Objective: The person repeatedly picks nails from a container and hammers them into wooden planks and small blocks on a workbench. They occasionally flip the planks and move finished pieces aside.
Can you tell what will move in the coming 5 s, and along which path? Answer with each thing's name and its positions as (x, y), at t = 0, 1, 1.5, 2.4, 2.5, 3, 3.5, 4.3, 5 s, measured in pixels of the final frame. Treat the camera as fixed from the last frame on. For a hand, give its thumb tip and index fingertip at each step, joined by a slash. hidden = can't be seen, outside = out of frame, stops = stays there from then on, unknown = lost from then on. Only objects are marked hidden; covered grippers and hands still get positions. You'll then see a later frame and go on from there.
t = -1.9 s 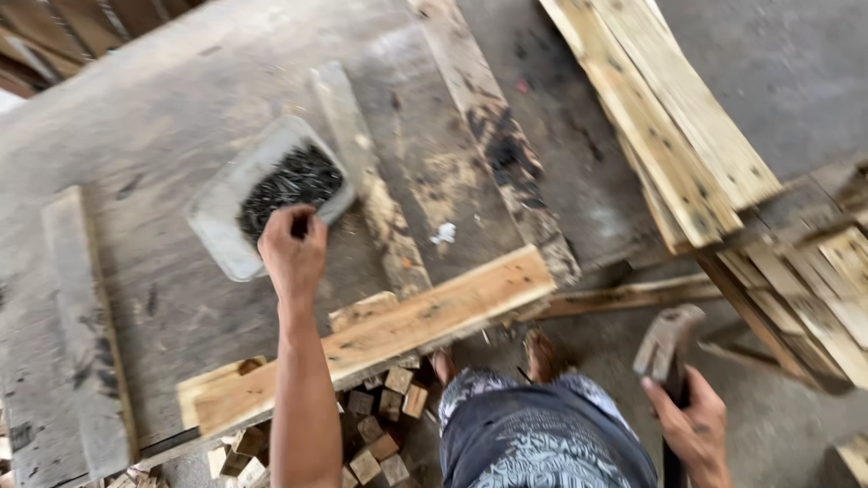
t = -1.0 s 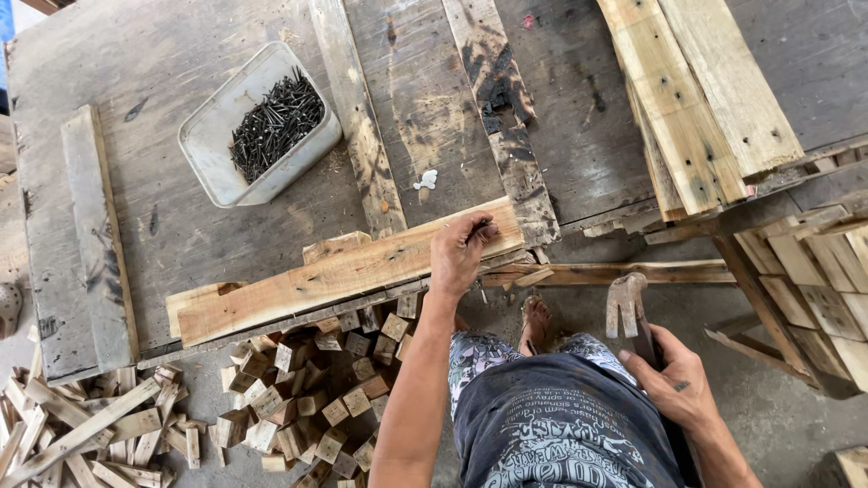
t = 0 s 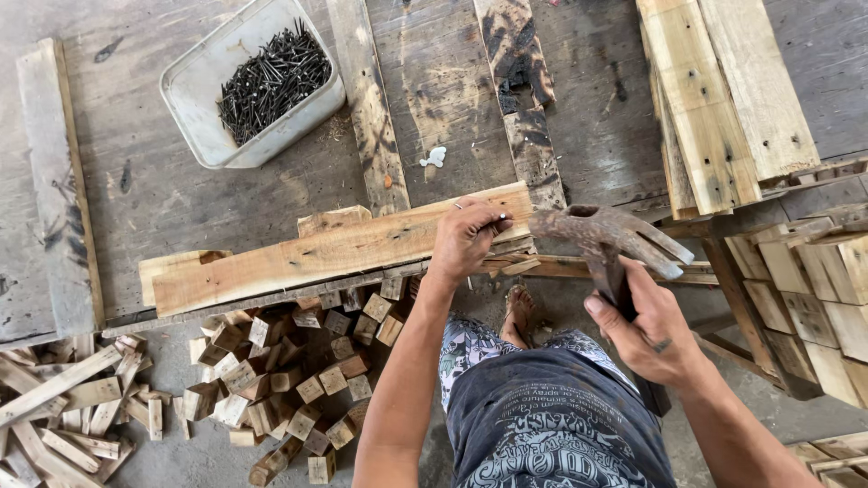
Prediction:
claw hammer: (616, 287) (599, 260) (633, 278) (635, 260) (607, 259) (601, 250) (643, 217) (589, 256) (605, 241)
left hand: (505, 221)/(510, 216) (516, 237)/(517, 204) (490, 263)/(461, 188) (500, 238)/(475, 187) (504, 249)/(475, 190) (504, 248)/(476, 188) (504, 256)/(473, 187) (500, 237)/(479, 186) (477, 225)/(438, 165)
right hand: (590, 301)/(599, 265) (582, 275)/(591, 245) (614, 288)/(624, 257) (624, 280)/(632, 266) (603, 272)/(614, 256) (594, 264)/(605, 247) (640, 262)/(651, 250) (586, 271)/(600, 261) (600, 271)/(617, 247)

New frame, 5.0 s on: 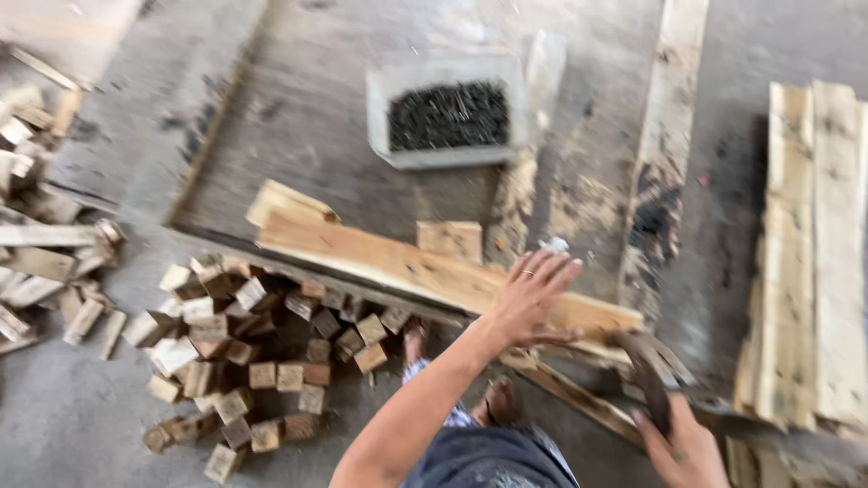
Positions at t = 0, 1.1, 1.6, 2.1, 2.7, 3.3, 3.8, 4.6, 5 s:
claw hammer: (655, 390) (547, 246) stops
long orange-toned wooden plank: (445, 278) (445, 278) (423, 271) (410, 269) (410, 274) (412, 275) (423, 275) (430, 280) (430, 280)
pale wooden block: (289, 203) (289, 203) (300, 242) (328, 252) (340, 256) (345, 257) (345, 260) hidden hidden
dark steel nail: hidden (271, 149) (278, 199) (286, 185) (287, 186) (281, 185) (217, 239) (255, 238) (256, 244)
left hand: (564, 321)/(560, 255) (299, 172)/(300, 168) (301, 210)/(310, 211) (322, 196)/(333, 201) (329, 195)/(340, 201) (325, 190)/(338, 196) (266, 250)/(271, 238) (310, 247)/(307, 243) (304, 258)/(301, 245)
right hand: (635, 414)/(657, 400) (560, 277)/(576, 239) (359, 282)/(338, 223) (374, 271)/(361, 215) (370, 273)/(373, 217) (369, 272)/(377, 214) (370, 275)/(374, 215) (352, 280)/(364, 221) (341, 271)/(352, 210)

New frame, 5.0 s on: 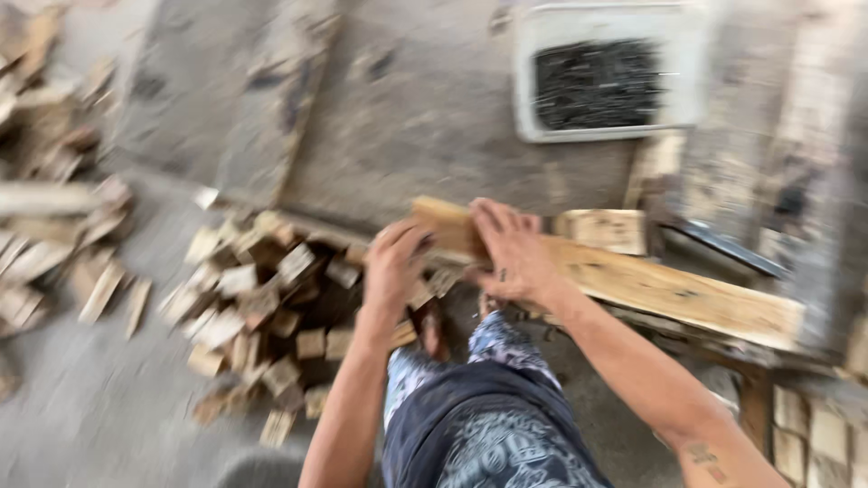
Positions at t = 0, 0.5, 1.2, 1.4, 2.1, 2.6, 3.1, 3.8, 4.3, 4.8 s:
claw hammer: (712, 240) (695, 205) (508, 261) (564, 253) (532, 281) (533, 285) (590, 285) (584, 293) (568, 292) (562, 290)
long orange-toned wooden plank: (608, 275) (608, 275) (608, 275) (608, 275) (591, 269) (596, 268) (582, 254) (581, 261) (570, 267) (576, 266)
left hand: (431, 244)/(431, 230) (430, 240)/(432, 227) (454, 234)/(453, 226) (454, 239)/(454, 228) (439, 265)/(433, 196) (446, 267)/(447, 194) (455, 268)/(453, 190) (451, 270)/(457, 195) (449, 270)/(455, 199) (468, 272)/(420, 208)
right hand: (476, 259)/(489, 191) (701, 234)/(709, 207) (527, 287)/(539, 274) (538, 287)/(553, 286) (534, 302)/(552, 286) (541, 315)/(554, 293) (592, 320)/(602, 304) (577, 323)/(593, 315) (564, 324)/(583, 324) (562, 321)/(581, 308)

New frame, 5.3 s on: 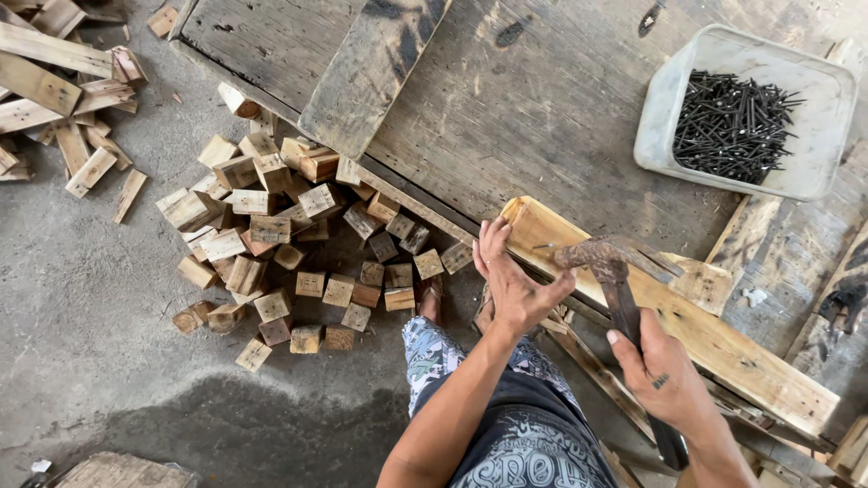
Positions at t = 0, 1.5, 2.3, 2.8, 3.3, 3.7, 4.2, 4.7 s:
claw hammer: (624, 312) (604, 272) (711, 349) (614, 271) (587, 267) (590, 266) (598, 263) (662, 313)
long orange-toned wooden plank: (665, 314) (665, 314) (665, 314) (665, 314) (665, 314) (665, 314) (665, 314) (697, 314)
left hand: (567, 274)/(507, 225) (564, 257)/(496, 210) (571, 254)/(494, 206) (570, 250)/(492, 209) (570, 252)/(491, 208) (567, 251)/(491, 208) (564, 250)/(486, 202) (527, 262)/(572, 206)
right hand: (612, 338)/(632, 339) (602, 307)/(616, 297) (643, 325)/(659, 314) (615, 314)/(632, 302) (589, 303)/(606, 292) (596, 297)/(611, 277) (588, 293)/(601, 287) (637, 326)/(649, 330)

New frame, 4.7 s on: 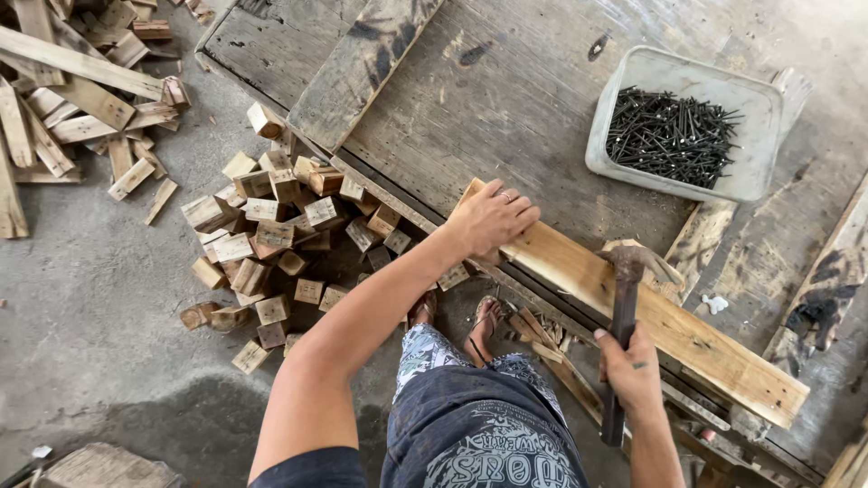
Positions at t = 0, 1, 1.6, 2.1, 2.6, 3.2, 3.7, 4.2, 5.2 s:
claw hammer: (624, 317) (522, 343) (626, 360) (604, 351) (621, 346) (625, 298) (675, 257) (718, 242) (749, 365)
dark steel nail: hidden hidden hidden hidden (484, 162) (508, 207) (510, 212) (510, 212) hidden
left hand: (494, 261)/(534, 209) (479, 254)/(539, 215) (525, 236)/(539, 198) (622, 131)/(625, 129) (473, 163)/(470, 149) (502, 208)/(505, 201) (489, 195)/(489, 174) (486, 195)/(481, 167) (494, 197)/(491, 166)
right hand: (600, 329)/(612, 334) (524, 358)/(526, 330) (608, 383)/(626, 358) (593, 366)/(601, 343) (609, 368)/(621, 339) (601, 332)/(609, 304) (630, 297)/(645, 270) (645, 305)/(655, 282) (684, 360)/(692, 346)

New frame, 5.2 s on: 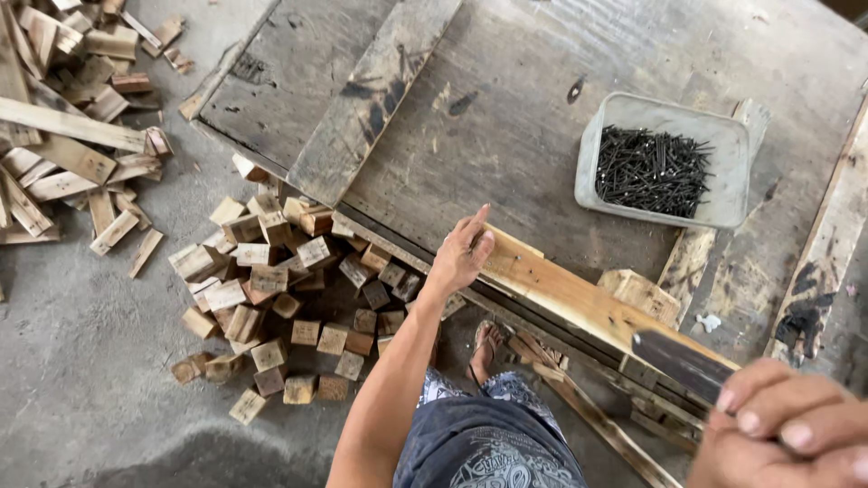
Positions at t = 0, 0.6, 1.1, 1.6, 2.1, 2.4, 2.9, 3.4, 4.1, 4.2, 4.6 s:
claw hammer: (759, 400) (548, 315) (552, 317) (689, 421) (747, 421) (812, 387) stops
long orange-toned wooden plank: (624, 325) (624, 325) (624, 325) (624, 325) (624, 325) (624, 325) (604, 330) (591, 330) (601, 337) (602, 336) (599, 327)
square wooden block: (640, 297) (640, 297) (640, 297) (640, 297) (640, 297) (640, 297) (605, 293) (601, 307) hidden hidden hidden
left hand: (491, 235)/(484, 205) (493, 234)/(487, 203) (485, 232)/(480, 202) (607, 197)/(607, 183) (599, 173)/(598, 167) (612, 151)/(609, 147) (596, 280)/(571, 261) (597, 303)/(577, 301) (586, 333)/(547, 298) (587, 333)/(547, 302) (601, 307)/(577, 262)
right hand: (696, 394)/(702, 379) (556, 345)/(567, 337) (536, 341)/(546, 324) (649, 432)/(661, 424) (694, 435)/(699, 430) (764, 399)/(786, 404) (722, 408)/(740, 387) (739, 407)/(738, 399) (758, 405)/(760, 395) (758, 405)/(761, 395) (800, 428)/(809, 420)

